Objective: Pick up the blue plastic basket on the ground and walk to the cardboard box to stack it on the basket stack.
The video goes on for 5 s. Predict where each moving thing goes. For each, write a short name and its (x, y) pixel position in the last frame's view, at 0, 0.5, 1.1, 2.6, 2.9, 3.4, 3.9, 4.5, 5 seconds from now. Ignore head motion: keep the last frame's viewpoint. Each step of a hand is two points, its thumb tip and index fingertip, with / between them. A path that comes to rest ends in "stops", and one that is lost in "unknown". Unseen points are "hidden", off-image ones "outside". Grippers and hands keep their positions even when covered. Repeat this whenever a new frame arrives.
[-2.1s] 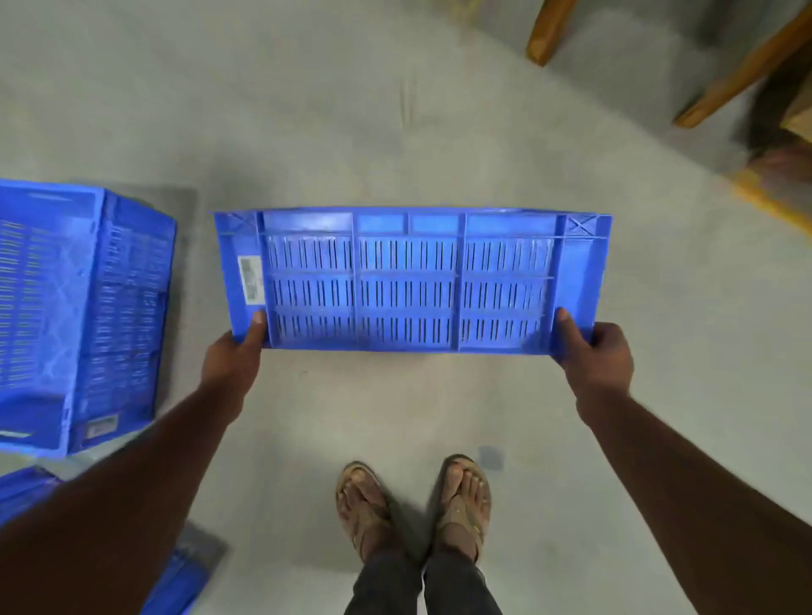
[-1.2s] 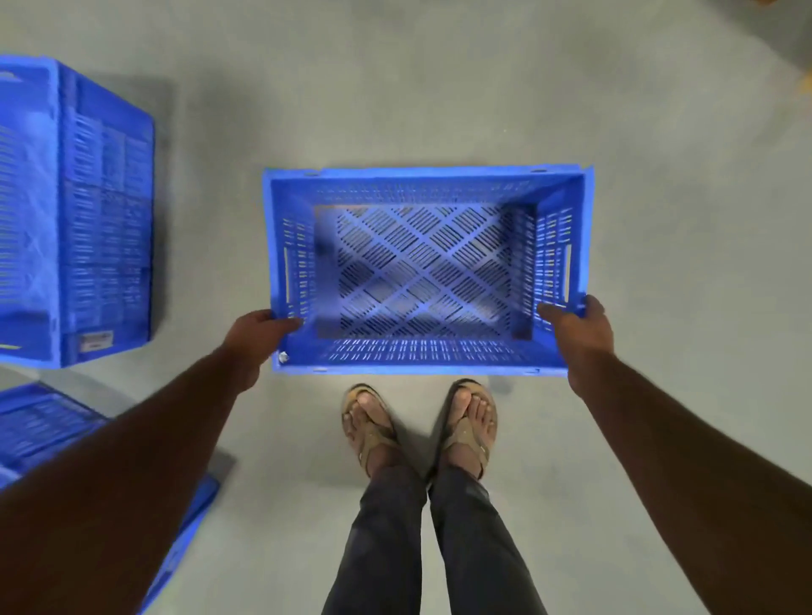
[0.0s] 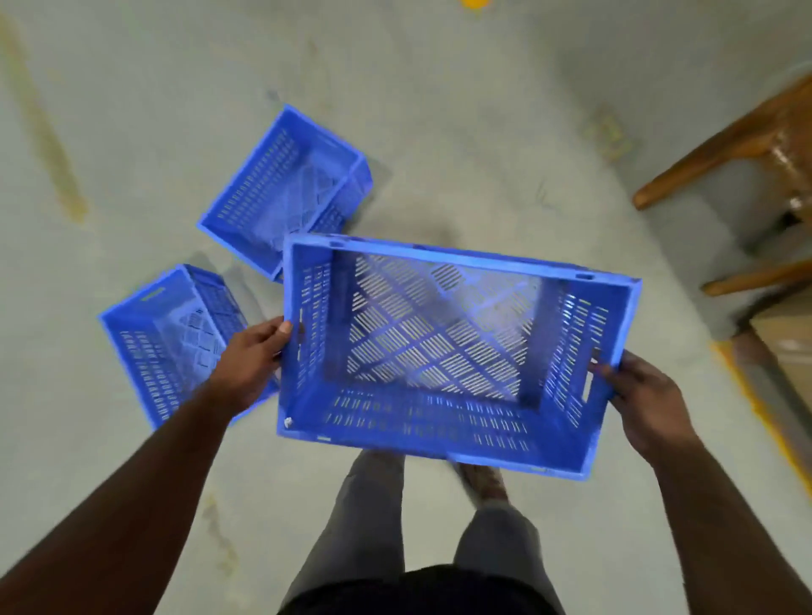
blue slotted plastic basket: (450, 351) outside outside hidden hidden hidden outside outside outside
left hand: (290, 330)/(307, 333) outside outside unknown
right hand: (599, 374)/(593, 356) (514, 515)/(493, 487) outside unknown

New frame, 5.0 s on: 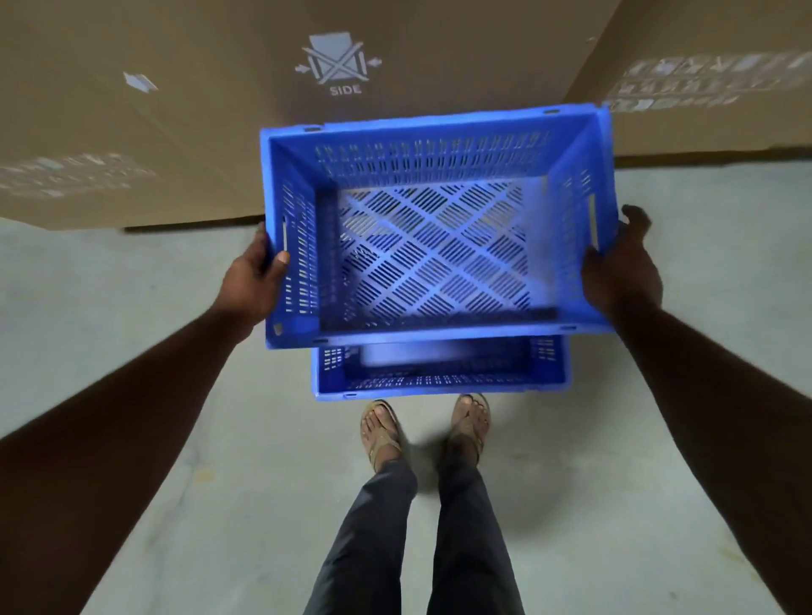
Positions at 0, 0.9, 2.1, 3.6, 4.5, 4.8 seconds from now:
blue slotted plastic basket: (439, 231) (441, 240) (454, 333) (446, 388) (389, 229) (389, 229)
left hand: (283, 256)/(270, 226) (286, 309)/(260, 260) (302, 414)/(275, 372) (275, 490)/(274, 455) outside outside
right hand: (592, 251)/(623, 212) (600, 286)/(633, 232) (617, 361)/(646, 308) (615, 480)/(632, 434) unknown

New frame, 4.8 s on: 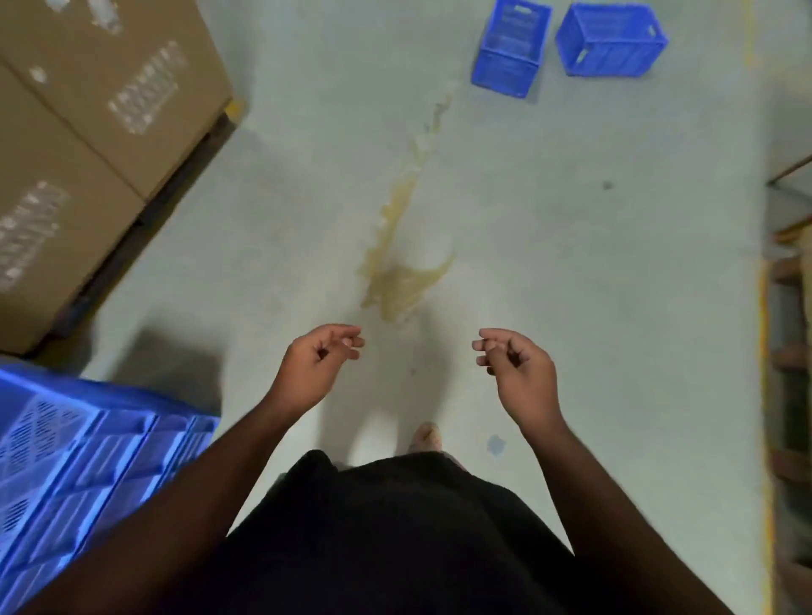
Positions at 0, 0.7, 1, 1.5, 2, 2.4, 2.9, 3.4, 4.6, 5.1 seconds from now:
blue slotted plastic basket: (511, 48) (511, 48) (511, 48) (511, 48) (511, 48) (511, 48) (510, 48) (526, 3) outside (721, 61)
left hand: (348, 342)/(358, 335) (477, 98)/(480, 100) (527, 11)/(529, 15) outside outside outside (511, 57)/(507, 66) (522, 14)/(519, 19) outside/(725, 11) outside
right hand: (496, 350)/(481, 337) (585, 103)/(578, 90) (627, 41)/(621, 32) outside outside outside (534, 5)/(529, 6) outside outside outside

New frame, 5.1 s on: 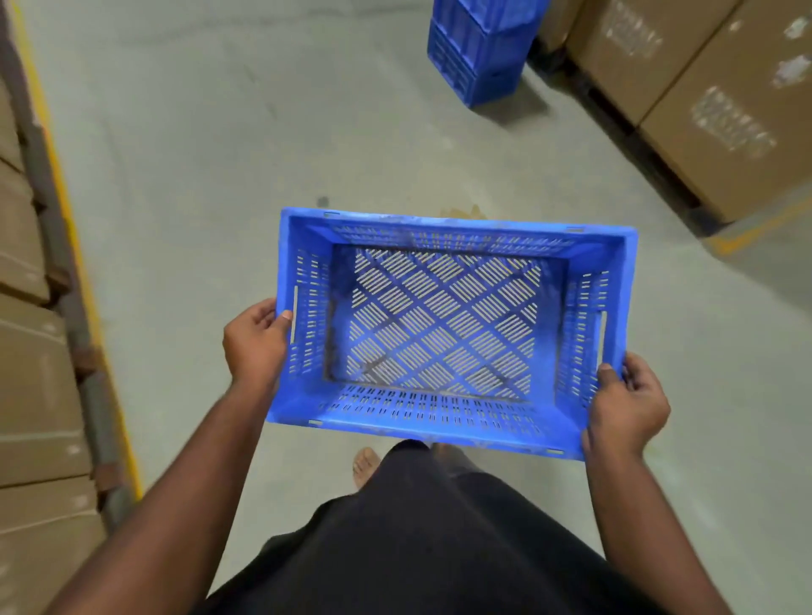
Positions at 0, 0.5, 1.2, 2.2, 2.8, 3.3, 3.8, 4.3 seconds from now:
blue slotted plastic basket: (450, 332) (338, 186) (308, 4) outside outside outside outside outside
left hand: (288, 315)/(285, 304) (198, 173)/(195, 168) outside outside outside outside outside outside
right hand: (601, 368)/(614, 352) (449, 179)/(461, 171) outside outside outside outside outside outside

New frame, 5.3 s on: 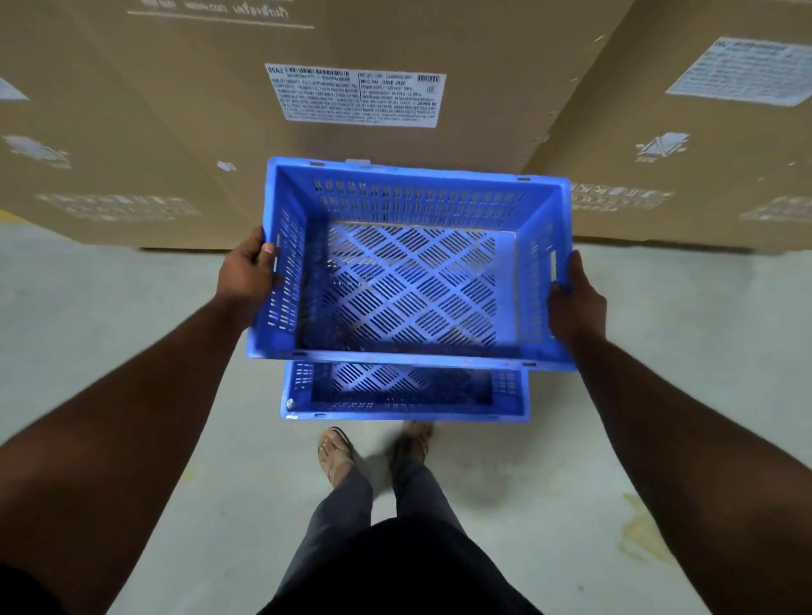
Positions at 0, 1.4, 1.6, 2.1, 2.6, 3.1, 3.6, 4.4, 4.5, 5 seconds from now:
blue slotted plastic basket: (414, 266) (414, 307) (419, 308) (423, 318) (420, 333) (424, 341) (421, 341) (420, 351) (423, 366) (391, 257)
left hand: (269, 245)/(265, 231) (266, 301)/(256, 278) (273, 353)/(253, 311) (273, 359)/(251, 315) (268, 373)/(244, 325) (269, 384)/(247, 336) (269, 390)/(246, 342) (274, 413)/(243, 393) (275, 445)/(248, 417) outside
right hand: (559, 286)/(578, 254) (561, 358)/(583, 320) (562, 356)/(584, 314) (564, 364)/(584, 321) (564, 380)/(585, 337) (564, 391)/(587, 349) (567, 390)/(587, 349) (549, 399)/(583, 369) (530, 426)/(558, 390) outside

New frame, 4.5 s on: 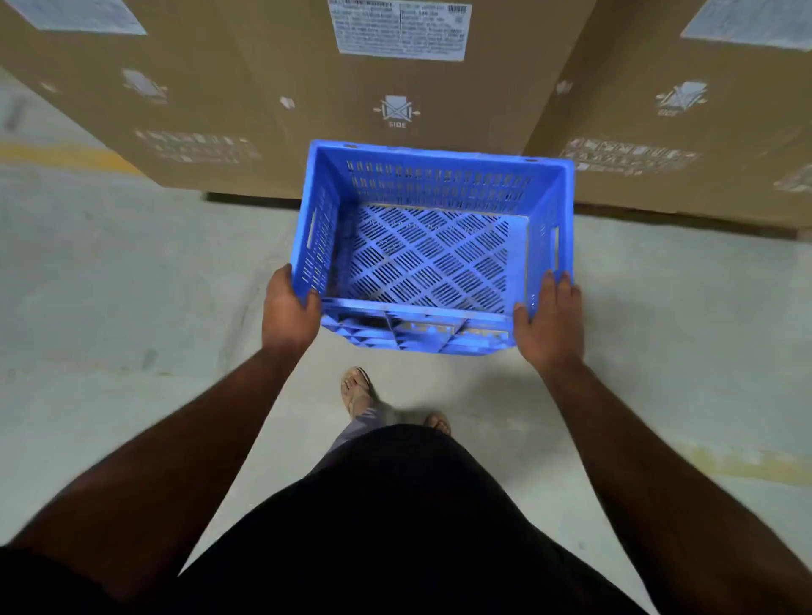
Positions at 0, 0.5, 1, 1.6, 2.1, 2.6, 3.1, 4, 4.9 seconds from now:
blue slotted plastic basket: (433, 243) (421, 216) (421, 216) (421, 216) hidden hidden hidden hidden hidden
left hand: (310, 294)/(291, 274) (363, 418)/(374, 407) (461, 541)/(480, 547) outside outside outside outside outside outside
right hand: (521, 304)/(551, 283) (510, 447)/(504, 432) outside outside outside outside outside outside outside

